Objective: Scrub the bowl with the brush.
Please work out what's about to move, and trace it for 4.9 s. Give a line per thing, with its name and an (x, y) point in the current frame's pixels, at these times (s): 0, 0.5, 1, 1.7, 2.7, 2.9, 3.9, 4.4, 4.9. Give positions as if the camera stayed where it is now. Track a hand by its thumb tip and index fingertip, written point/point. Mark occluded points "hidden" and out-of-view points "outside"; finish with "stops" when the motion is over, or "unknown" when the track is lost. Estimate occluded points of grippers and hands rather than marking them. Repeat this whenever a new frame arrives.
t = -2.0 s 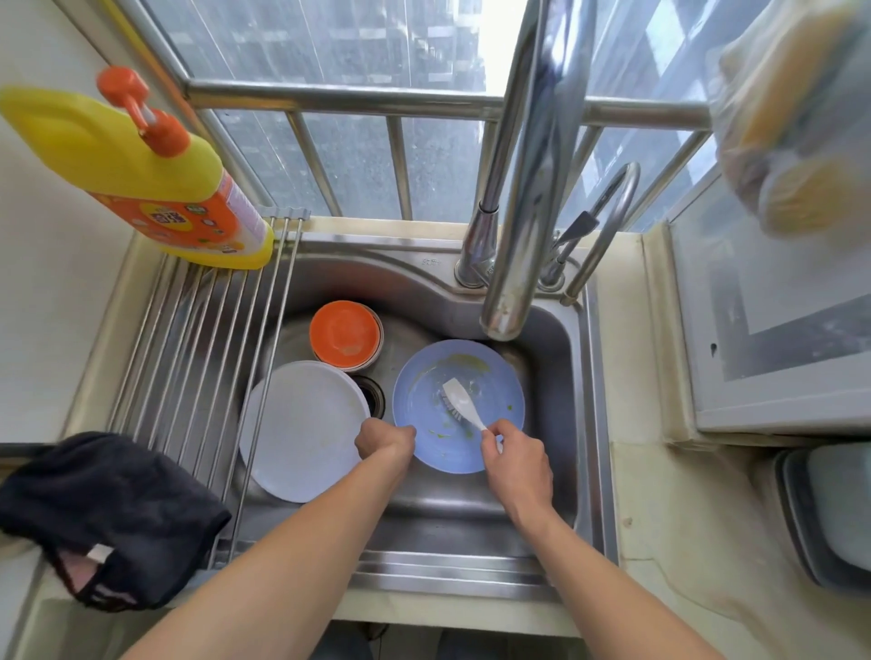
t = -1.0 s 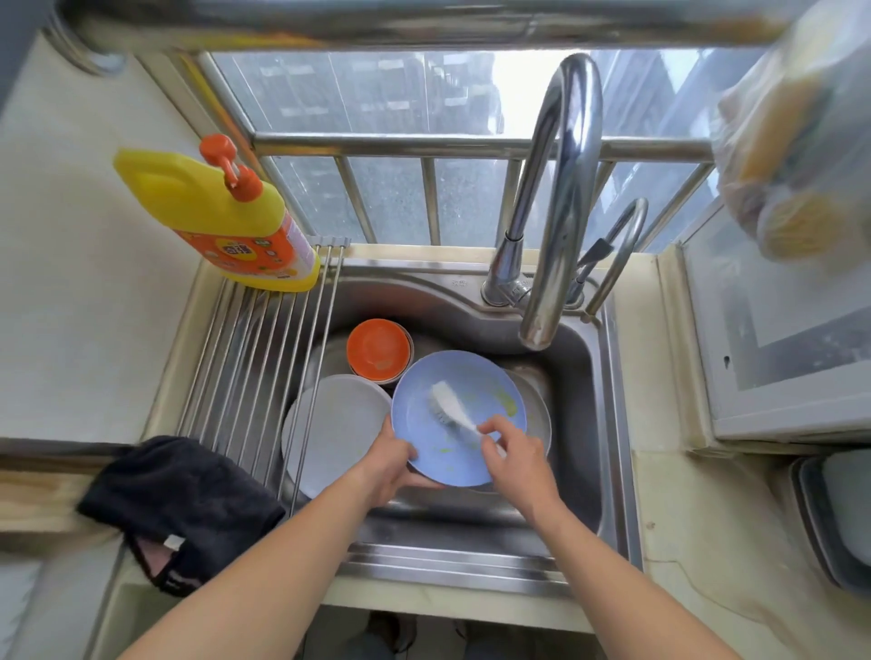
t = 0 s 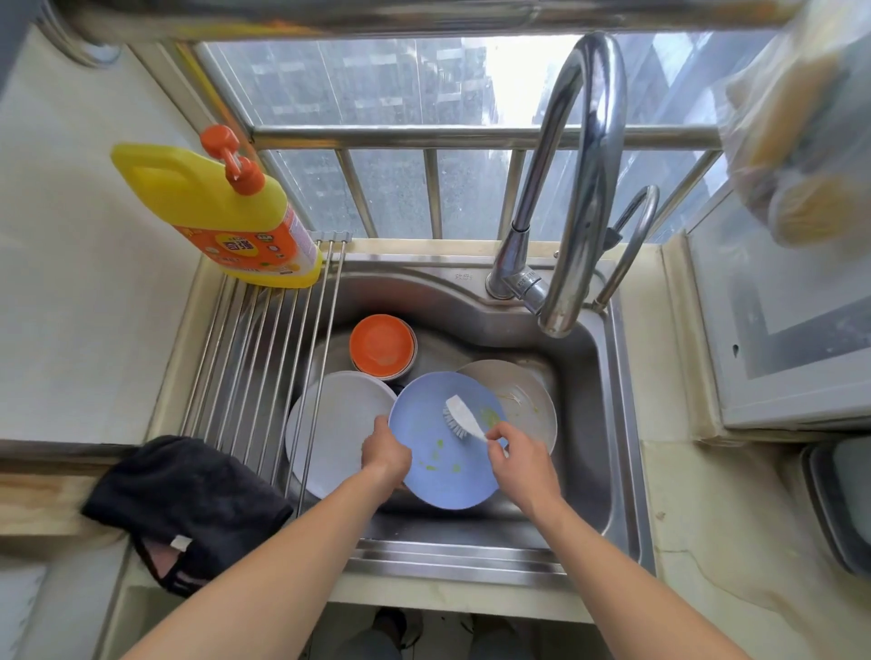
light blue shallow bowl: (448, 440) (458, 432) (444, 397) (438, 386) (424, 381) (421, 382) (455, 427) (436, 422) (442, 458)
white dish brush: (468, 420) (462, 415) (449, 419) (455, 407) (466, 403) (423, 428) (432, 400) (447, 434) (483, 433)
left hand: (400, 446)/(400, 430) (409, 433)/(419, 409) (406, 410)/(400, 385) (396, 399)/(390, 375) (375, 402)/(375, 372) (374, 405)/(372, 377) (397, 414)/(413, 388) (393, 398)/(397, 376) (382, 434)/(388, 444)
right hand: (495, 445)/(488, 444) (488, 442)/(482, 441) (481, 442)/(479, 445) (483, 439)/(483, 439) (493, 441)/(496, 447) (466, 462)/(469, 461) (466, 427)/(468, 432) (496, 452)/(499, 456) (510, 456)/(504, 453)

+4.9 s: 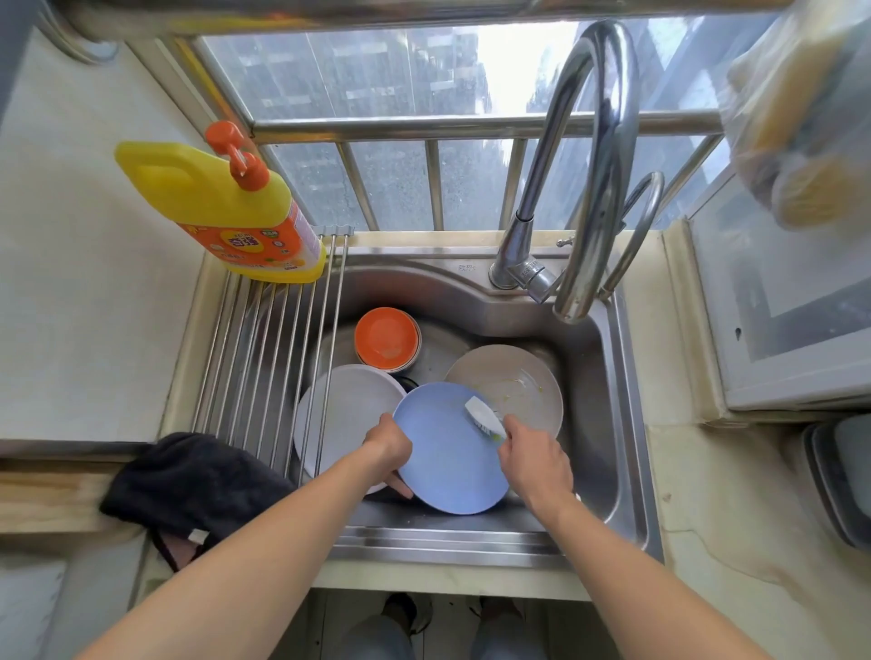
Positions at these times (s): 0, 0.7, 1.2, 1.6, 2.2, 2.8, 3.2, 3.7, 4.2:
light blue shallow bowl: (450, 448) (449, 430) (461, 435) (458, 436) (458, 423) (438, 406) (455, 418) (444, 403) (450, 403)
white dish brush: (490, 422) (486, 403) (479, 400) (460, 401) (489, 396) (493, 414) (432, 434) (496, 406) (496, 406)
left hand: (390, 425)/(396, 436) (406, 414)/(415, 419) (413, 427)/(428, 417) (410, 425)/(425, 412) (405, 413)/(421, 394) (393, 406)/(399, 381) (411, 406)/(414, 386) (411, 457)/(420, 392) (396, 441)/(406, 435)
right hand: (517, 443)/(512, 441) (512, 426)/(502, 419) (503, 425)/(500, 428) (491, 425)/(491, 428) (512, 421)/(509, 425) (523, 436)/(523, 441) (471, 447)/(474, 453) (524, 428)/(523, 433) (526, 428)/(524, 435)

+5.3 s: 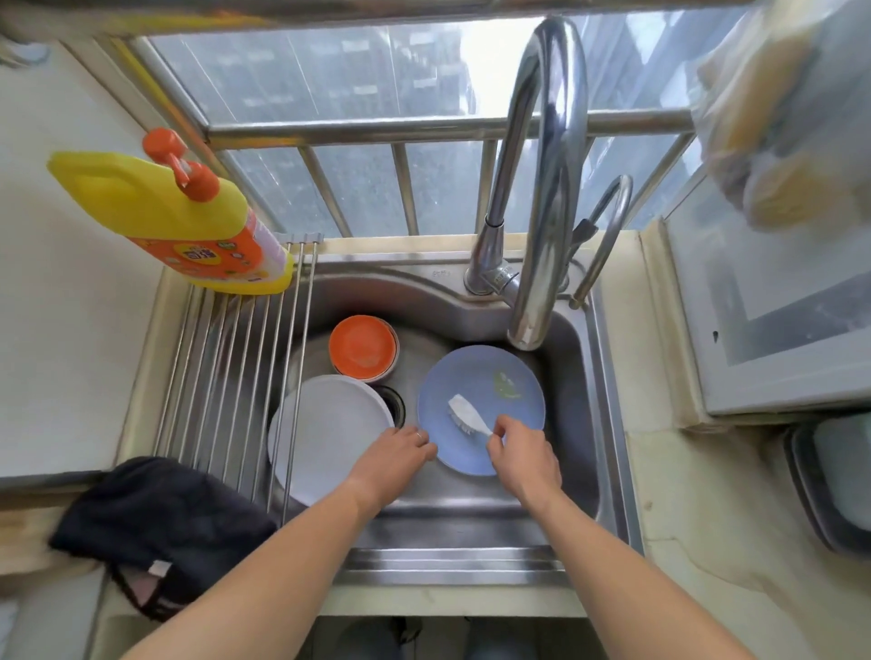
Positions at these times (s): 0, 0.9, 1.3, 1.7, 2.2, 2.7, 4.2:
white dish brush: (472, 418) (474, 400) (468, 397) (470, 393) (479, 389) (479, 393) (444, 401)
left hand: (407, 458)/(427, 454) (422, 413)/(425, 394) (419, 407)/(416, 404) (424, 399)/(415, 401) (421, 395)/(414, 393) (427, 409)/(422, 413) (420, 431)/(431, 377)
right hand: (504, 438)/(502, 443) (501, 420)/(504, 428) (496, 419)/(498, 428) (497, 414)/(500, 422) (504, 412)/(506, 420) (506, 416)/(507, 426) (472, 425)/(476, 435)

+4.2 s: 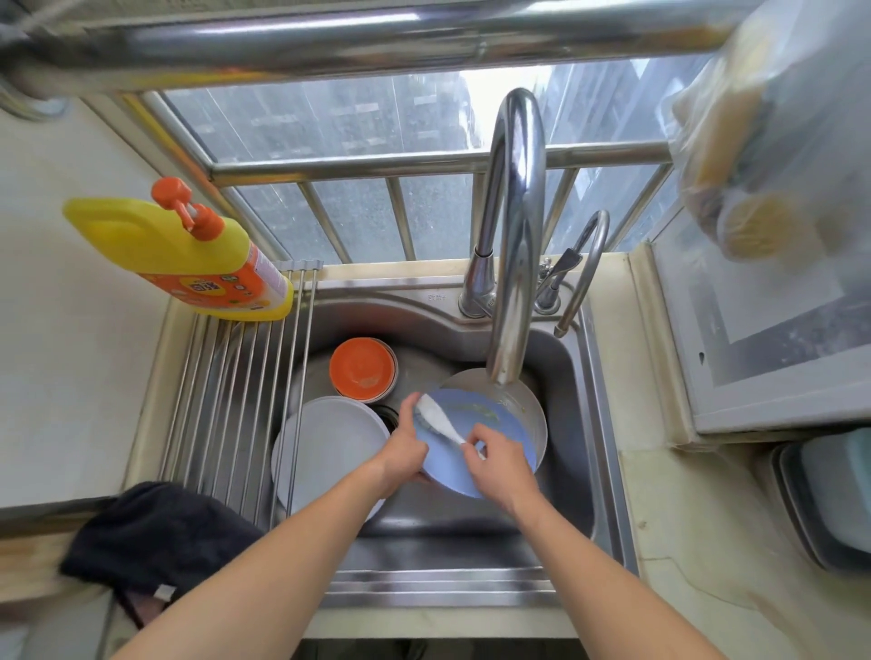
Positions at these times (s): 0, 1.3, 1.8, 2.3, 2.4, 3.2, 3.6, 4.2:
light blue shallow bowl: (472, 440) (421, 450) (416, 448) (416, 447) (416, 445) (419, 454) (409, 458) (397, 429)
white dish brush: (441, 422) (464, 403) (414, 402) (433, 385) (405, 400) (465, 404) (437, 410) (406, 420)
left hand: (418, 452)/(428, 398) (416, 446)/(406, 409) (406, 449)/(389, 407) (403, 445)/(386, 403) (402, 444)/(384, 402) (407, 450)/(389, 414) (398, 445)/(387, 419) (375, 419)/(364, 406)
right hand: (469, 445)/(473, 455) (489, 430)/(480, 421) (451, 425)/(440, 425) (458, 409)/(451, 412) (443, 417)/(436, 420) (484, 422)/(476, 429) (464, 431)/(457, 437) (447, 441)/(440, 442)

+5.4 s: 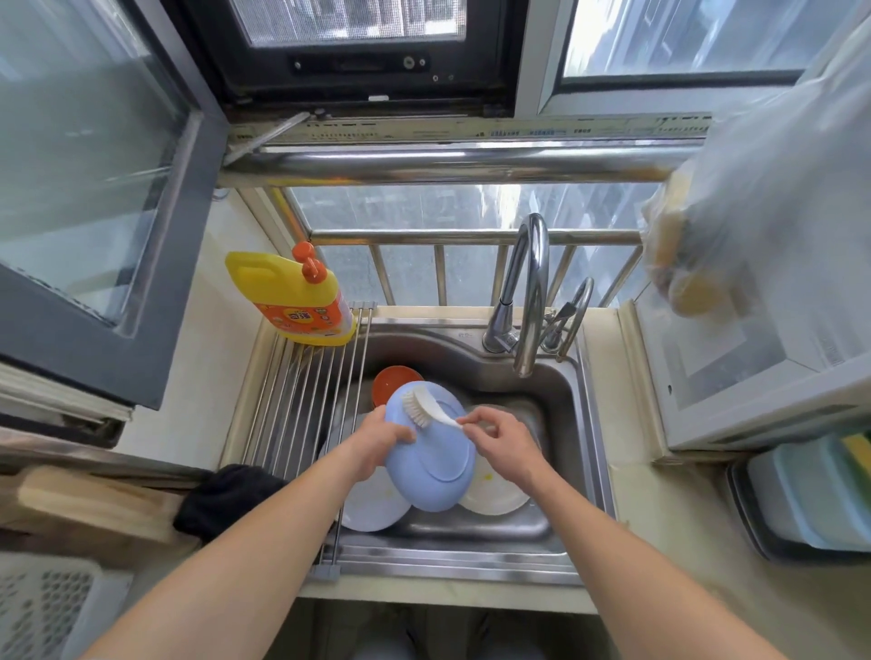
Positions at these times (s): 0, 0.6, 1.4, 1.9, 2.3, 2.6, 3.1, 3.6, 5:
light blue shallow bowl: (430, 445) (437, 452) (429, 424) (443, 436) (445, 455) (442, 465) (445, 460) (443, 462) (434, 439)
white dish brush: (433, 410) (427, 403) (494, 408) (441, 417) (427, 416) (422, 419) (462, 406) (453, 406) (447, 410)
left hand: (414, 438)/(410, 416) (426, 443)/(424, 417) (411, 421)/(403, 407) (421, 421)/(420, 415) (425, 447)/(427, 426) (424, 455)/(425, 428) (432, 449)/(427, 430) (427, 450)/(427, 428) (415, 432)/(414, 416)
right hand: (466, 426)/(462, 428) (467, 413)/(463, 421) (516, 419)/(508, 426) (477, 430)/(473, 438) (463, 429)/(461, 436) (459, 428)/(459, 435) (485, 422)/(483, 430) (479, 420)/(475, 428) (471, 428)/(468, 434)

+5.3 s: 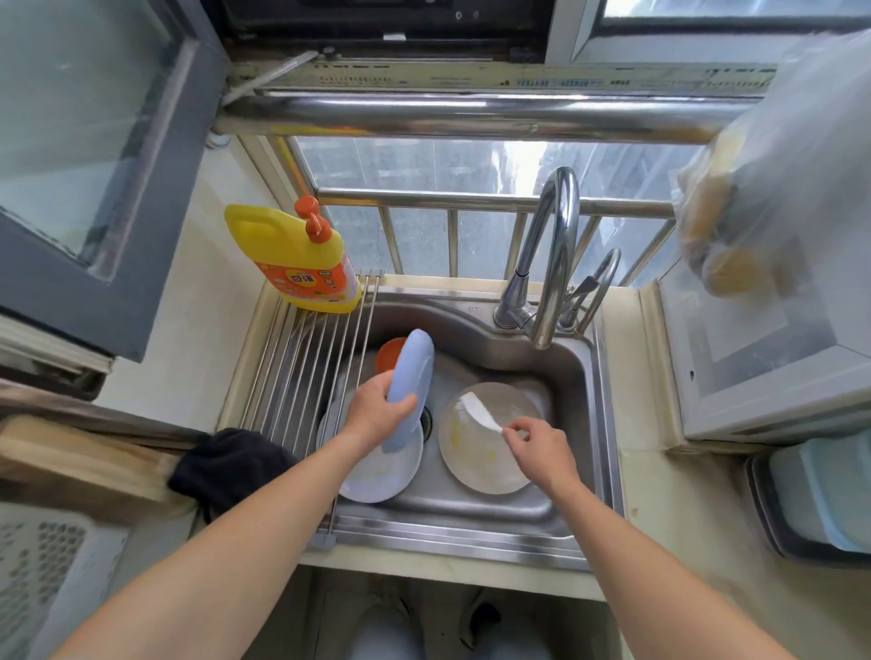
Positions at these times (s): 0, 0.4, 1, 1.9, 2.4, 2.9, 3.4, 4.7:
light blue shallow bowl: (407, 388) (384, 428) (375, 436) stops
white dish brush: (483, 415) (478, 411) (504, 437) (480, 418) (485, 409) (504, 412) (474, 426) (499, 435)
beige shallow bowl: (491, 438) (491, 438) (491, 438) (505, 427) (489, 424) (487, 419) (476, 404) (470, 409)
left hand: (413, 398)/(409, 395) (406, 467)/(401, 470) (446, 474)/(451, 458) (460, 453)/(468, 442) (441, 449)/(449, 442) (443, 446)/(450, 435) (435, 432)/(439, 417) (428, 441)/(430, 413)
right hand: (508, 429)/(503, 433) (501, 426)/(494, 429) (523, 455)/(516, 453) (499, 437)/(491, 433) (505, 430)/(499, 426) (514, 437)/(508, 432) (496, 452)/(489, 448) (514, 457)/(511, 457)

